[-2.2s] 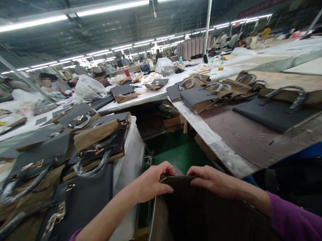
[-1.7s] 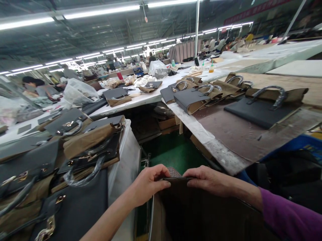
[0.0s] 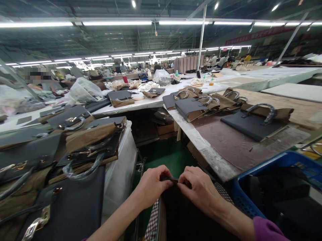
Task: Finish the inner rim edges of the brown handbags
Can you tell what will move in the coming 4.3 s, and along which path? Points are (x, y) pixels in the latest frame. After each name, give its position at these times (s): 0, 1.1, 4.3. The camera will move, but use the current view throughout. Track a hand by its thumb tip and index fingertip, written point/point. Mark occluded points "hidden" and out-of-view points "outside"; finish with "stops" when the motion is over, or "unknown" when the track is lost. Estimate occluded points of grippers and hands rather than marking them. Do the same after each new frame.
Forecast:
left hand: (170, 184)/(170, 182) (172, 184)/(171, 182) (165, 187)/(161, 195)
right hand: (182, 183)/(182, 186) (179, 182)/(177, 183) (186, 191)/(182, 198)

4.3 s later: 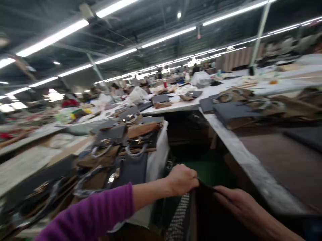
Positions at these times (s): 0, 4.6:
brown and black handbag: (211, 218) (233, 232)
left hand: (197, 183)/(192, 189) (202, 212)/(206, 205)

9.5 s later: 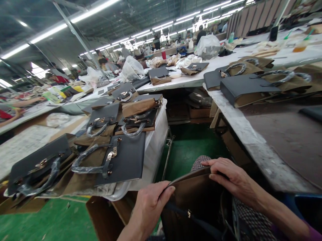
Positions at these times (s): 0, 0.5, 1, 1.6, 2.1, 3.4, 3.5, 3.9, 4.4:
brown and black handbag: (197, 208) (203, 205) (203, 203) (201, 204) (196, 202) (204, 193) (204, 193) (203, 191) (202, 190)
left hand: (172, 189)/(172, 196) (177, 188)/(177, 196) (178, 188)/(177, 196) (196, 174)/(186, 184) (182, 183)/(175, 187) (204, 176)/(203, 174) (203, 176)/(202, 173) (205, 174)/(203, 174) (208, 165)/(205, 168)
right hand: (211, 175)/(215, 180) (214, 174)/(220, 177) (215, 173)/(222, 178) (213, 172)/(220, 179) (205, 171)/(211, 176) (219, 170)/(226, 174) (218, 170)/(225, 174) (217, 166)/(223, 172) (222, 174)/(218, 164)

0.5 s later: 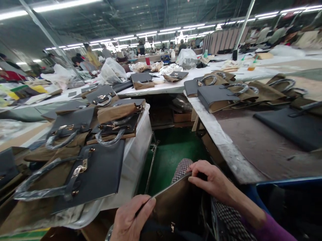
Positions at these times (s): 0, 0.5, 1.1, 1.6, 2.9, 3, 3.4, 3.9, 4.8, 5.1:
brown and black handbag: (180, 213) (180, 211) (179, 213) (173, 212) (182, 200) (181, 200) (180, 198) (179, 197) (201, 197) (197, 191)
left hand: (155, 199)/(155, 208) (156, 199)/(155, 208) (174, 181)/(165, 193) (160, 193)/(153, 199) (182, 181)/(180, 180) (181, 181)/(180, 179) (182, 180)/(180, 180) (185, 169)/(183, 173) (177, 167)/(173, 166) (173, 163)/(178, 161)
right hand: (191, 178)/(196, 180) (192, 177)/(198, 181) (190, 176)/(196, 182) (183, 176)/(188, 181) (195, 174)/(201, 177) (194, 174)/(200, 177) (193, 170)/(199, 175) (197, 178)/(193, 168) (228, 202)/(230, 181) (222, 206)/(214, 196)

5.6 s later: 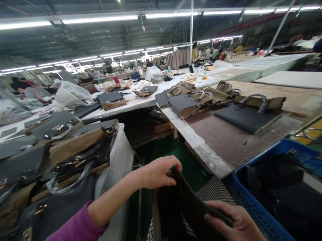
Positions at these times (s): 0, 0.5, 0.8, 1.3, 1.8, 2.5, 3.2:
brown and black handbag: (184, 211) (189, 218) (191, 215) (192, 213) (192, 211) (189, 206) (190, 205)
left hand: (173, 184)/(181, 173) (184, 181)/(179, 181) (183, 179)/(178, 180) (181, 176)/(176, 178) (181, 175)/(175, 177) (179, 174)/(173, 176) (178, 174)/(174, 176)
right hand: (207, 217)/(199, 209) (214, 217)/(206, 201) (218, 217)/(207, 196) (224, 218)/(210, 196) (224, 209)/(215, 190) (226, 200)/(227, 206) (224, 197)/(231, 202)

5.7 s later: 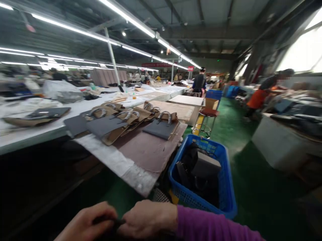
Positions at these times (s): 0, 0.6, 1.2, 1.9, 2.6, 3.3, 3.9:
brown and black handbag: (120, 231) outside outside outside outside outside outside
left hand: (114, 224)/(117, 224) outside outside outside outside outside outside
right hand: (122, 236)/(135, 235) (92, 240)/outside (96, 236)/outside outside outside outside outside

